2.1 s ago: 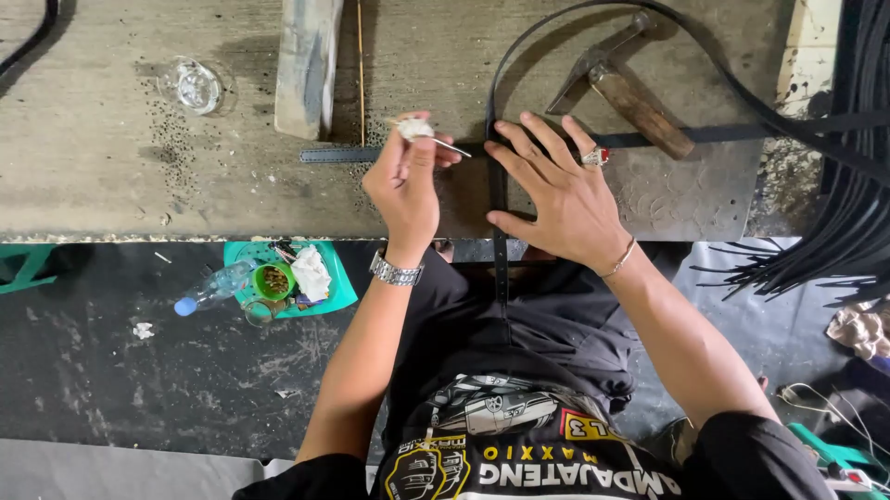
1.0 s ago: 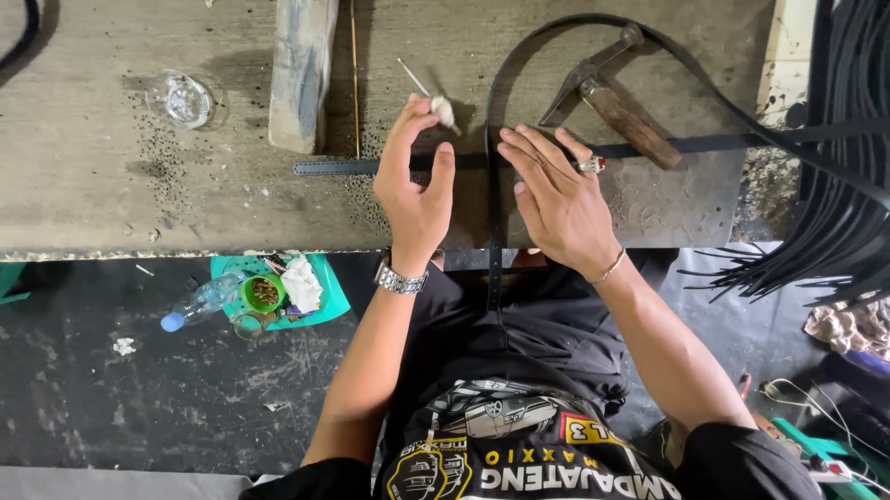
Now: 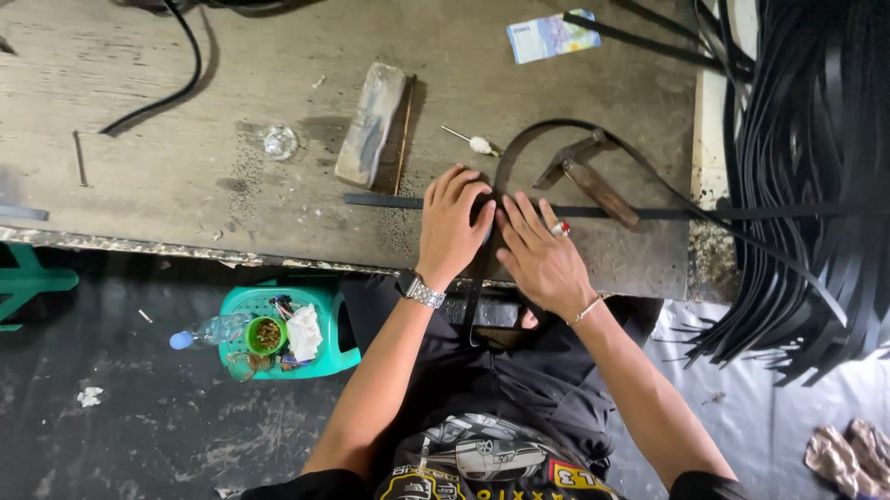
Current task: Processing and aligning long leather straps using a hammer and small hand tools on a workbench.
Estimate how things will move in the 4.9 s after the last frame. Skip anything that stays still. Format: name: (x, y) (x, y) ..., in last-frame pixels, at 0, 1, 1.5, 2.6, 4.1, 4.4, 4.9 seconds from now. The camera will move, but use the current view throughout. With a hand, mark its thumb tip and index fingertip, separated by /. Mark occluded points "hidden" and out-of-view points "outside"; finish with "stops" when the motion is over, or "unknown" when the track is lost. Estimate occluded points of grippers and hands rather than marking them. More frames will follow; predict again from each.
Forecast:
black leather strap with punched holes: (612, 137) (597, 118) (587, 130) (311, 105) (117, 20) stops
left hand: (493, 203)/(488, 192) (498, 195)/(495, 190) (483, 180)/(498, 136) outside (481, 210)/(478, 208) (486, 210)/(485, 200) (484, 204)/(485, 200)
right hand: (496, 247)/(495, 215) (520, 218)/(510, 210) (496, 179)/(501, 184) (450, 23)/(450, 21) (575, 208)/(590, 178) (592, 212)/(611, 181) (603, 213)/(617, 186)

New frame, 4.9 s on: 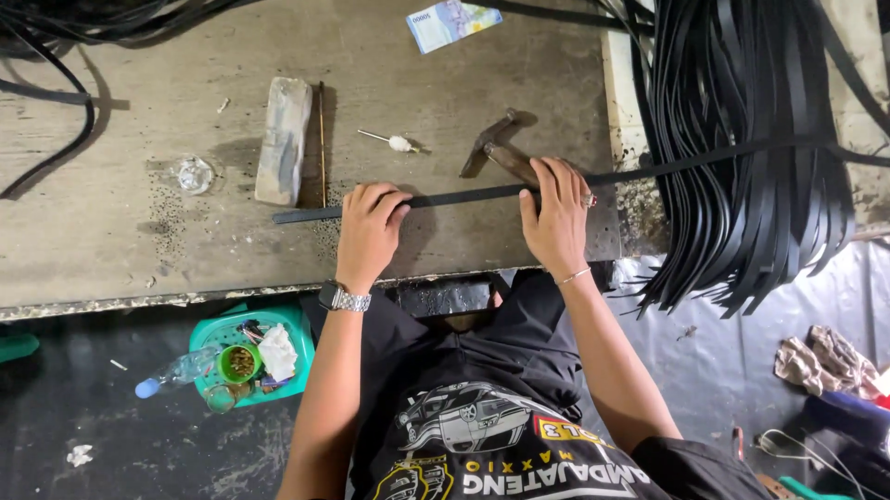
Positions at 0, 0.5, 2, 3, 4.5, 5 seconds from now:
long plain black leather strap: hidden hidden hidden hidden (675, 182) (593, 183)
left hand: (407, 204)/(408, 199) (406, 204)/(409, 199) (507, 222)/(515, 205) (678, 241)/(687, 241) (650, 255)/(640, 261) (544, 259)/(542, 267)
right hand: (526, 191)/(533, 162) (526, 191)/(533, 163) (530, 187)/(551, 162) (715, 271)/(736, 263) (616, 277)/(615, 286) (566, 227)/(557, 233)

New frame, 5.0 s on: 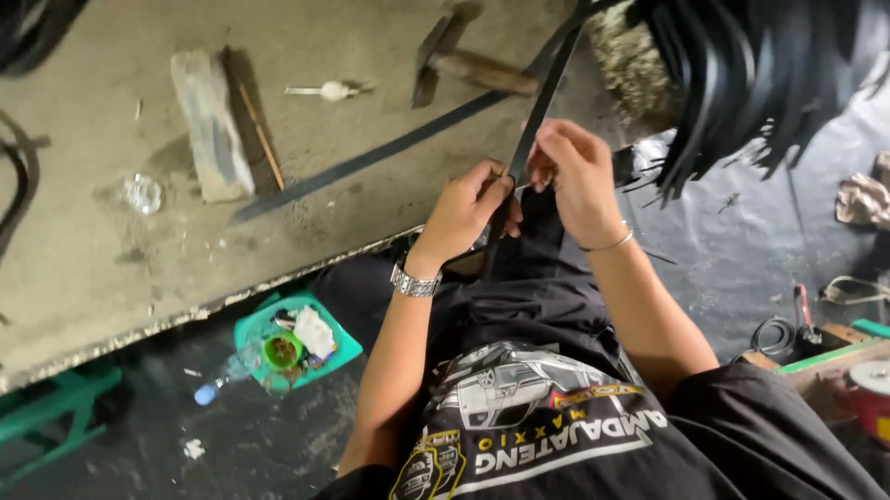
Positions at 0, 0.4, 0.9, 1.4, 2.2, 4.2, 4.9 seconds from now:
long plain black leather strap: (559, 69) (563, 74) (689, 109) (669, 144) (470, 261) (553, 96) (541, 104)
left hand: (520, 182)/(523, 191) (505, 223)/(509, 218) (579, 207)/(592, 202) (630, 234)/(616, 253) (486, 269)/(489, 235) (350, 198)/(348, 184) (345, 197)/(339, 189)
right hand: (541, 134)/(533, 144) (554, 95)/(538, 99) (678, 155)/(658, 144) (609, 210)/(576, 215) (505, 253)/(501, 257) unknown

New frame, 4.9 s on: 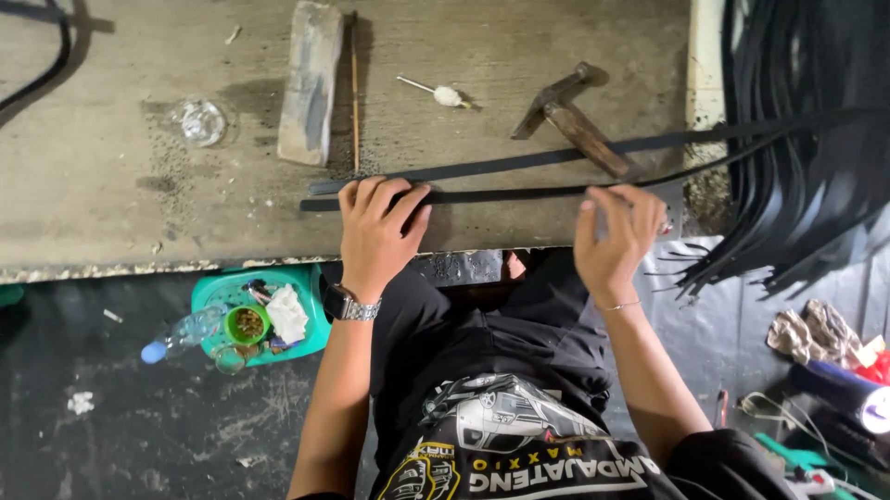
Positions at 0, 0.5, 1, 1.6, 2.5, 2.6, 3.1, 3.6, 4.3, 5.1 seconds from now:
long plain black leather strap: (654, 182) (719, 174) (737, 166) (756, 193) (713, 182) (682, 182) (656, 177) (644, 160) (639, 165) (621, 176)
left hand: (428, 200)/(427, 190) (577, 223)/(585, 213) (594, 218)/(600, 201) (592, 220)/(599, 207) (557, 222)/(571, 218) (519, 219)/(533, 212) (428, 201)/(444, 197) (418, 192)/(426, 185) (414, 194)/(420, 184) (410, 198)/(413, 192)
right hand: (592, 201)/(590, 192) (711, 205)/(727, 189) (826, 154)/(815, 131) outside (588, 213)/(586, 196) (563, 214)/(558, 197) (588, 179)/(580, 175) (576, 169)/(568, 165) (505, 182)/(502, 177) (456, 178)/(465, 179)

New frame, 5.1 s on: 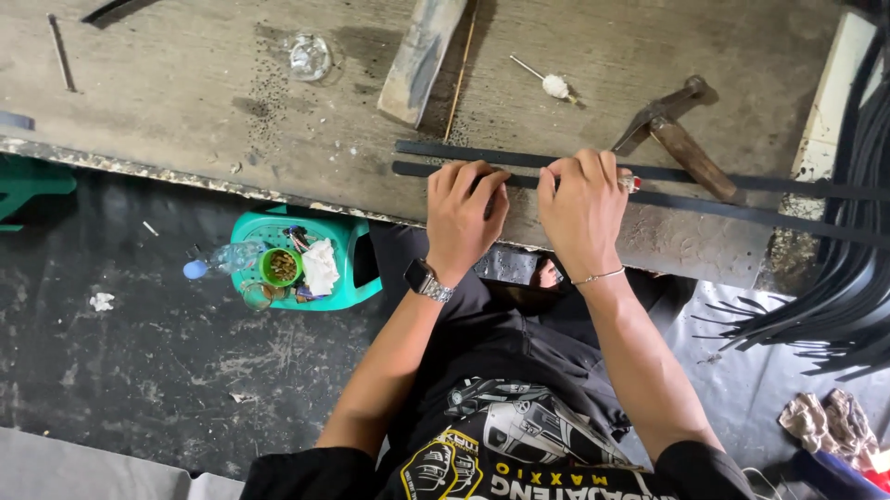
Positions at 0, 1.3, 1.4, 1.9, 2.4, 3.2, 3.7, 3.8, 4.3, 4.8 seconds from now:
long black leather template strap: (744, 182) (744, 182) (744, 182) (744, 182) (742, 180) (710, 205) (707, 203) (704, 201) (695, 202) (695, 201)
long plain black leather strap: (730, 211) (748, 225) (754, 224) (762, 227) (748, 226) (717, 216) (717, 215) (713, 214) (694, 212) (679, 210)
right hand: (545, 175)/(555, 178) (566, 224)/(570, 230) (554, 243)/(557, 223) (614, 202)/(606, 192) (577, 170)/(577, 163) (576, 193)/(570, 183) stops

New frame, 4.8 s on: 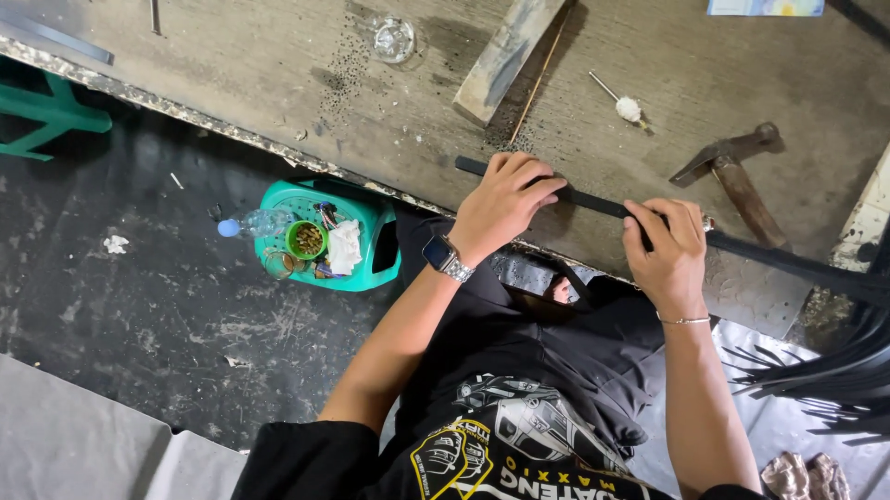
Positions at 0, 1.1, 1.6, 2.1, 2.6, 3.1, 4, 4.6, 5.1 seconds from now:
long black leather template strap: (737, 244) (740, 245) (754, 251) (762, 253) (757, 250) (765, 253) (754, 247) (751, 251) (748, 253)
long plain black leather strap: (737, 250) (739, 250) (756, 255) (764, 257) (759, 255) (768, 257) (755, 252) (751, 255) (748, 259)
right hand: (630, 214)/(630, 203) (626, 212)/(629, 202) (628, 216)/(631, 206) (630, 215)/(633, 207) (630, 215)/(633, 206) (631, 217)/(632, 206) (631, 214)/(633, 204) (629, 215)/(630, 205) (540, 139)/(552, 146)

